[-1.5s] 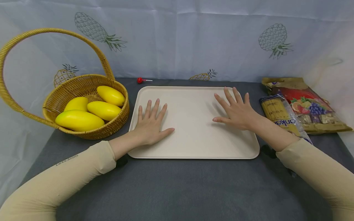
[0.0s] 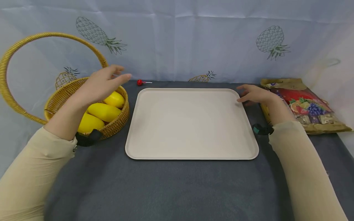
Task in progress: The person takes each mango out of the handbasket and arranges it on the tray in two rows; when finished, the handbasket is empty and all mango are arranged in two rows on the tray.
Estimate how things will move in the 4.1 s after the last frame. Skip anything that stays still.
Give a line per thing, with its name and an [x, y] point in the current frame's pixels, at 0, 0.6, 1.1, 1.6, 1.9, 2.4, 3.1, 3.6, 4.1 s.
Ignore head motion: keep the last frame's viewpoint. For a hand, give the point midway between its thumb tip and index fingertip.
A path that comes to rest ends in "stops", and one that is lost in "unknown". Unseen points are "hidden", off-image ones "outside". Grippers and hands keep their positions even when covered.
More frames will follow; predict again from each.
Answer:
yellow mango: [114, 99] [114, 99] [114, 99] [114, 99] [113, 98] [113, 98] [109, 95] [105, 82] [132, 82]
left hand: [126, 70] [94, 65] [97, 76] [101, 87] [105, 92] [108, 94] [106, 89] [98, 74] [126, 72]

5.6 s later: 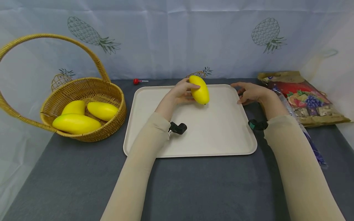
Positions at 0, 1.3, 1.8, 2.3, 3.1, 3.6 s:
yellow mango: [199, 90] [207, 92] [204, 92] stops
left hand: [198, 82] [201, 86] [198, 85] [191, 82] [172, 65] [147, 54]

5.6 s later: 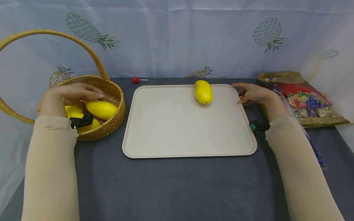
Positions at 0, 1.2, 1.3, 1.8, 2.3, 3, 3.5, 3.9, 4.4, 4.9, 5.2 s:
yellow mango: [102, 110] [107, 103] [107, 103] [112, 102] [110, 101] [122, 80] [151, 82] [169, 90] [180, 91] [185, 88] [185, 89]

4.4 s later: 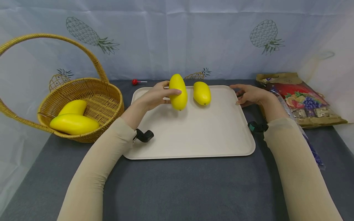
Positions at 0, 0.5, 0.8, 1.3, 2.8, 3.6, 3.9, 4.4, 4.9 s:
left hand: [177, 87] [182, 85] [183, 85] [185, 86] [183, 89] [184, 89] [183, 90] [175, 83] [168, 72]

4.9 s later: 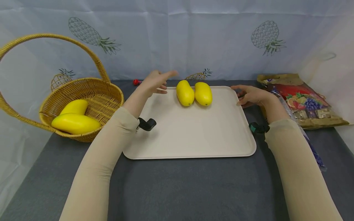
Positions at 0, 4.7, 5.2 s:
yellow mango: [75, 107] hidden [108, 83]

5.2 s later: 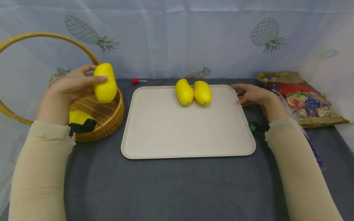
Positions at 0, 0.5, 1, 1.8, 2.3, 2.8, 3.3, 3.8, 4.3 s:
yellow mango: [105, 83] [128, 85] [152, 96] [186, 111] [201, 120] [211, 123] stops
left hand: [103, 73] [128, 75] [153, 88] [188, 102] [203, 112] [215, 117] [212, 117] stops

